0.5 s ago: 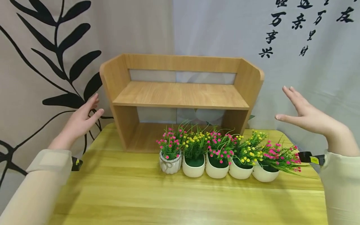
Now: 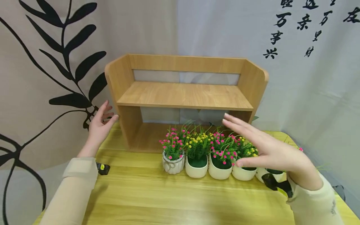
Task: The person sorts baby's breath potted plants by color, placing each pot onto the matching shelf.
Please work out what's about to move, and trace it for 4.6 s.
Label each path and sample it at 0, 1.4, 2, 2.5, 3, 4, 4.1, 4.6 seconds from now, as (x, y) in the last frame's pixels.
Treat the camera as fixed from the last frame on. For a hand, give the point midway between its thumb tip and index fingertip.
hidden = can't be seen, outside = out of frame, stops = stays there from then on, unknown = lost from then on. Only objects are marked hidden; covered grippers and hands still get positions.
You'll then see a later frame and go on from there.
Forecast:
pink flowers in ribbed white pot with twine bow: (174, 155) (174, 155) (174, 155) (169, 153) (169, 153) (167, 155) (166, 155) (162, 151)
left hand: (110, 108) (116, 117) stops
right hand: (226, 141) (176, 165) (171, 162) (167, 153) (164, 153) (162, 155) (162, 155) (157, 151)

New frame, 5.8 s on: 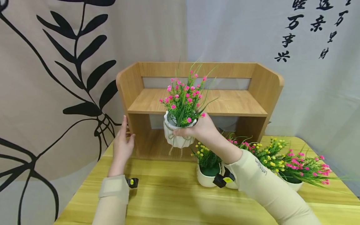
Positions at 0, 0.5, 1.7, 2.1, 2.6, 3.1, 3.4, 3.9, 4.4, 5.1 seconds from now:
pink flowers in ribbed white pot with twine bow: (182, 119) (184, 95) (181, 66) (174, 69) (166, 75) (161, 80) (158, 84) stops
right hand: (173, 120) (177, 98) (175, 67) (168, 68) (160, 77) (155, 82) stops

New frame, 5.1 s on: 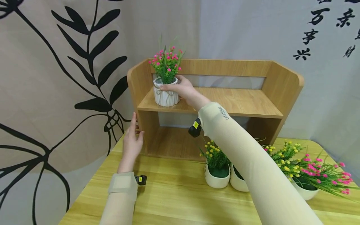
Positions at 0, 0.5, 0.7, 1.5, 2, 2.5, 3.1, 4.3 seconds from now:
right hand: (165, 81) (165, 80) (164, 80) (179, 80) (181, 123) (187, 175) (205, 185) (223, 175)

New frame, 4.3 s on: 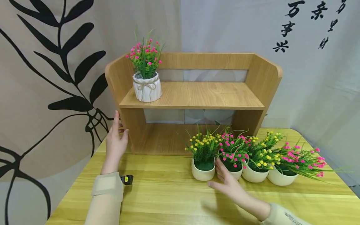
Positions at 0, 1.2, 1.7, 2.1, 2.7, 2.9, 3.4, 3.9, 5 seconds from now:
yellow flowers in cream oval Life pot: (204, 159) (198, 160) (197, 160) (196, 161) (193, 161) (193, 161) (192, 162) (191, 161) (183, 156)
right hand: (209, 168) (196, 162) (196, 162) (194, 164) (192, 162) (191, 163) (193, 165) (192, 164) (185, 156)

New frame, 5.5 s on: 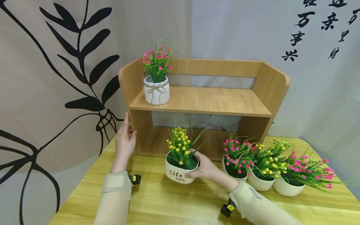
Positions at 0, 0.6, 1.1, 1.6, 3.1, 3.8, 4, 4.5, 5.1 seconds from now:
yellow flowers in cream oval Life pot: (181, 159) (172, 154) (167, 149) (167, 145) (165, 136) stops
right hand: (183, 161) (173, 158) (168, 154) (168, 147) (169, 138) (170, 137) (173, 139) (179, 156) (208, 181)

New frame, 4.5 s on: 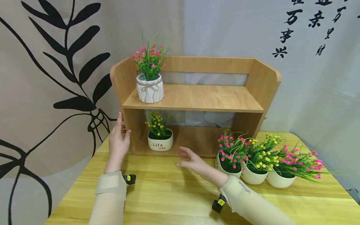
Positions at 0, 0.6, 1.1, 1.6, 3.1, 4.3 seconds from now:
pink flowers in cream oval Life pot: (231, 161) (231, 161) (231, 161) (231, 161) (217, 161) (217, 161)
right hand: (175, 154) (204, 178) (229, 183) (235, 179) (214, 163) (213, 163)

